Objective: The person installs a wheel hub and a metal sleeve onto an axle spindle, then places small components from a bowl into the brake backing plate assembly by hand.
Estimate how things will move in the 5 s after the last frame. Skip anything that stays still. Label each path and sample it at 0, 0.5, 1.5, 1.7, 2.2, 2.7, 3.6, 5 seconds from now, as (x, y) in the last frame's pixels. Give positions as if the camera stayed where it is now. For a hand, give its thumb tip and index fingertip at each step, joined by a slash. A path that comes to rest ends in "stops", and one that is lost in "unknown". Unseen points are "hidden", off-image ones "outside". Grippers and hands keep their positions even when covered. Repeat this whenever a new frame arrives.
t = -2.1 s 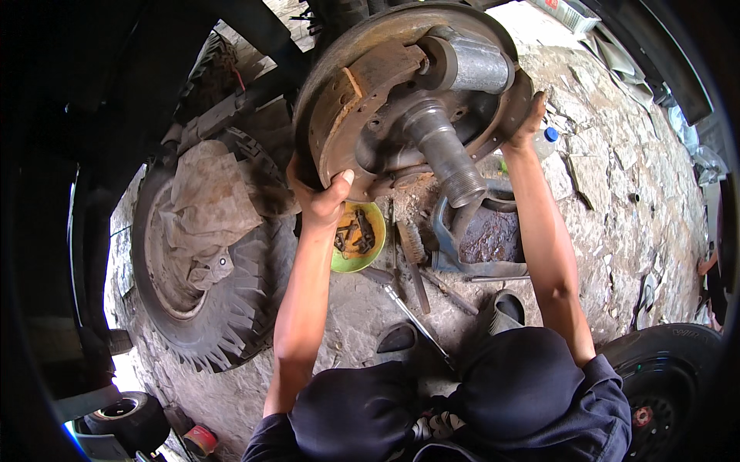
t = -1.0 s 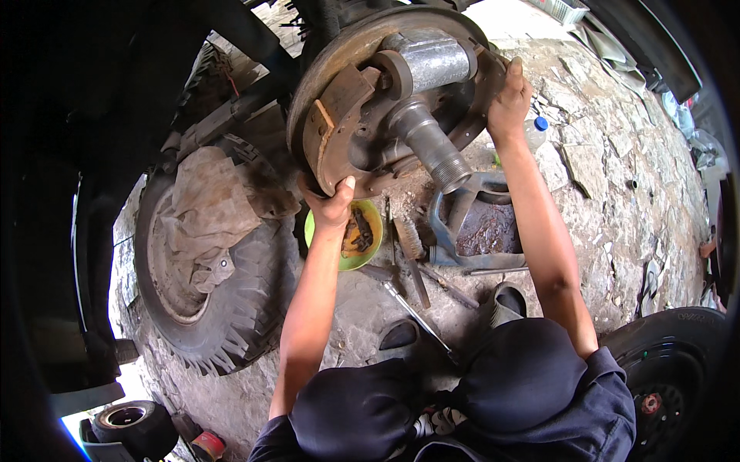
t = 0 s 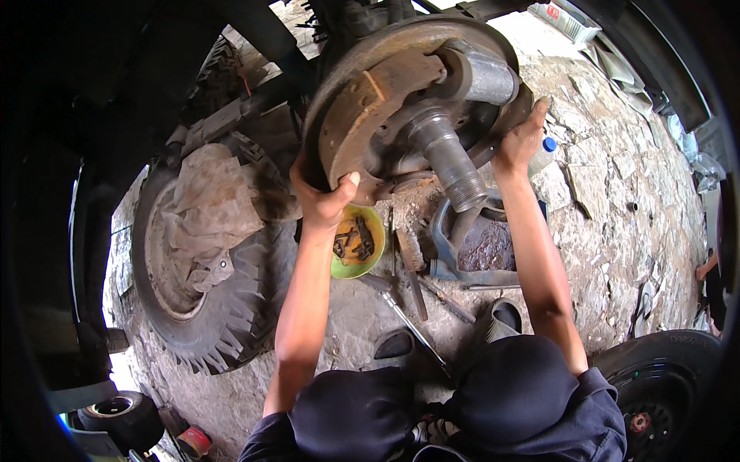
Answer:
left hand: (351, 175)/(336, 132) (350, 173)/(329, 131) (349, 138)/(316, 111) (350, 143)/(314, 119) (357, 137)/(296, 113) (354, 136)/(300, 114) (358, 130)/(301, 104) (351, 136)/(285, 91)
right hand: (547, 99)/(516, 82) (542, 104)/(506, 84) (541, 83)/(506, 70) (540, 80)/(504, 69) (527, 77)/(501, 72) (436, 162)/(442, 150) (427, 167)/(445, 139) (452, 109)/(511, 82)

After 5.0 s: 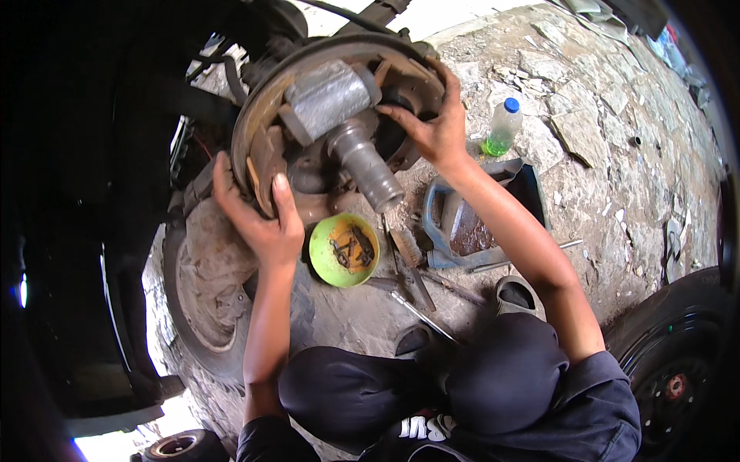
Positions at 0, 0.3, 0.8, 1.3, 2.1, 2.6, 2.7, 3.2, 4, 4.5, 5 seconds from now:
round brake backing plate assembly with shoes: (341, 127) (338, 121) (349, 122) (348, 118) (351, 121) (326, 124) (325, 124) stops
left hand: (282, 177)/(223, 159) (287, 144)/(279, 81) (292, 138)/(275, 87) (288, 135)/(248, 84) (325, 142)/(278, 72) (313, 176)/(271, 163) (309, 167)/(283, 159) (304, 162)/(283, 163) (302, 160)/(285, 161) (306, 161)/(286, 161) (307, 161)/(267, 159)
right hand: (386, 109)/(432, 60) (381, 111)/(424, 57) (408, 113)/(431, 57) (411, 102)/(425, 88) (403, 86)/(428, 72) (409, 80)/(421, 74) stops

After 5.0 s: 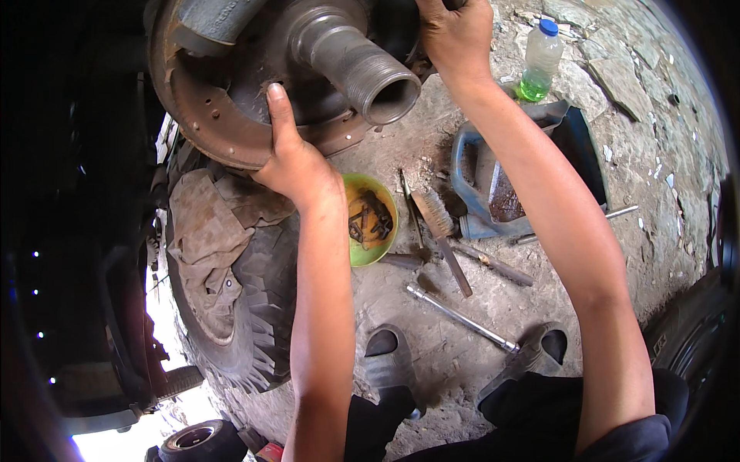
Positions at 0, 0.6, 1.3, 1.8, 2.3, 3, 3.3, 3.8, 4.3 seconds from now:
round brake backing plate assembly with shoes: (295, 49) (314, 37) (324, 35) (318, 32) (321, 30) (328, 26) stops
left hand: (280, 94)/(239, 107) (288, 93)/(255, 104) (289, 106)/(253, 112) (296, 109)/(342, 91) (322, 32)/(374, 41) (345, 21)/(384, 33) (341, 20)/(375, 34) stops
right hand: outside (408, 38)/(432, 40) (347, 67)/(375, 55) (348, 60)/(392, 55) (352, 71)/(413, 49) (418, 17)/(416, 28) (477, 19)/(445, 75) outside/(479, 11) (468, 49)/(475, 65)

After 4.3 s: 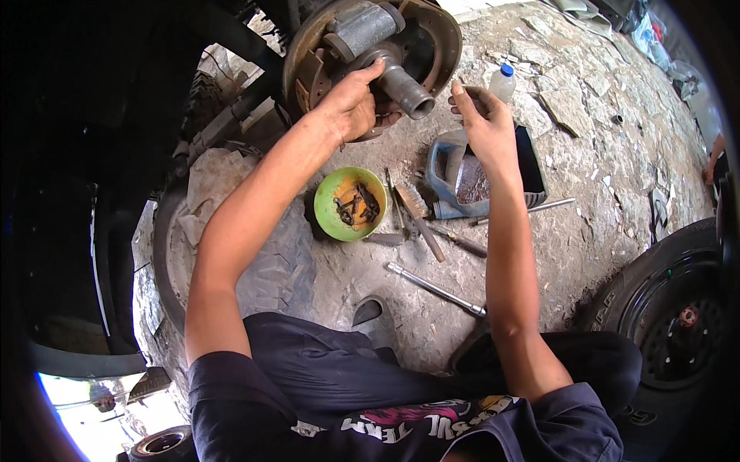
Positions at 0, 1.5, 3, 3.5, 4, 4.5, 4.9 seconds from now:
round brake backing plate assembly with shoes: (372, 55) (372, 65) (363, 52) (362, 69) (364, 64) (359, 60) (362, 59)
green plastic bowl of small parts: (350, 203) (404, 204) (497, 162) stops
right hand: (454, 86)/(454, 95) (444, 181)/(446, 181) (416, 45)/(439, 32) (406, 47)/(431, 33) (415, 51)/(446, 39) (412, 31)/(445, 15) (418, 39)/(447, 28)

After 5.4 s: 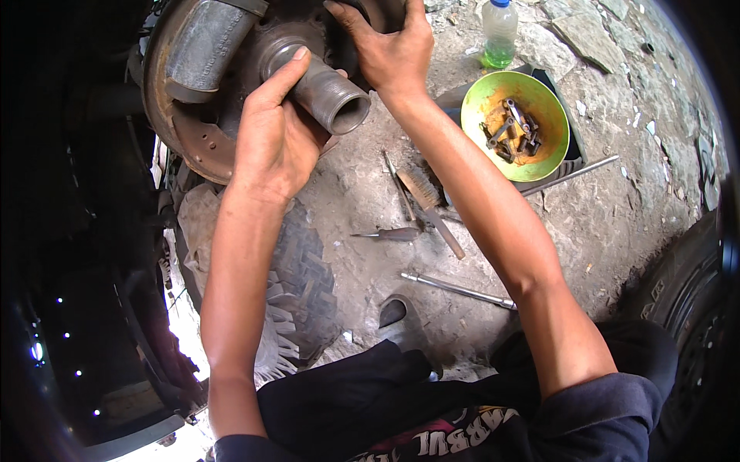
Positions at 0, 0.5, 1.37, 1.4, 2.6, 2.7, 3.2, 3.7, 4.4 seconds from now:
left hand: (300, 52)/(320, 59) (299, 57)/(321, 61) (322, 51)/(327, 59) (323, 52)/(327, 60) (329, 68)/(332, 72) (334, 56)/(336, 61) (329, 63)/(333, 71) stops
right hand: (336, 2)/outside (336, 2)/outside outside outside (340, 31)/(385, 9) (339, 15)/outside (475, 5)/outside (527, 127)/(522, 123) (529, 144)/(526, 135)

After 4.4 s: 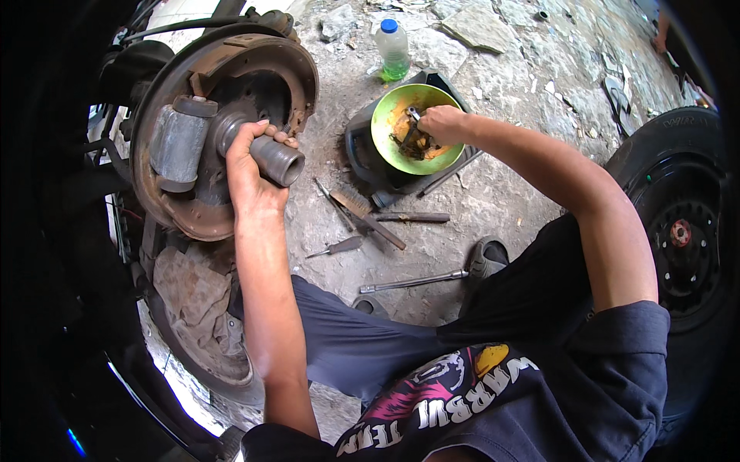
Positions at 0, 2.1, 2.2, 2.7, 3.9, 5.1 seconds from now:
small metal link with eyelet: hidden (300, 103) (294, 105) (271, 111) (232, 106) (214, 109)
left hand: (262, 122)/(262, 128) (268, 118)/(273, 123) (269, 117)/(272, 121) (271, 110)/(272, 112) (221, 108)/(244, 109) (201, 129)/(235, 105)
right hand: (436, 137)/(432, 131) (316, 117)/(330, 129) (313, 117)/(327, 127) (290, 112)/(298, 100) (248, 107)/(247, 100) (223, 106)/(229, 101)

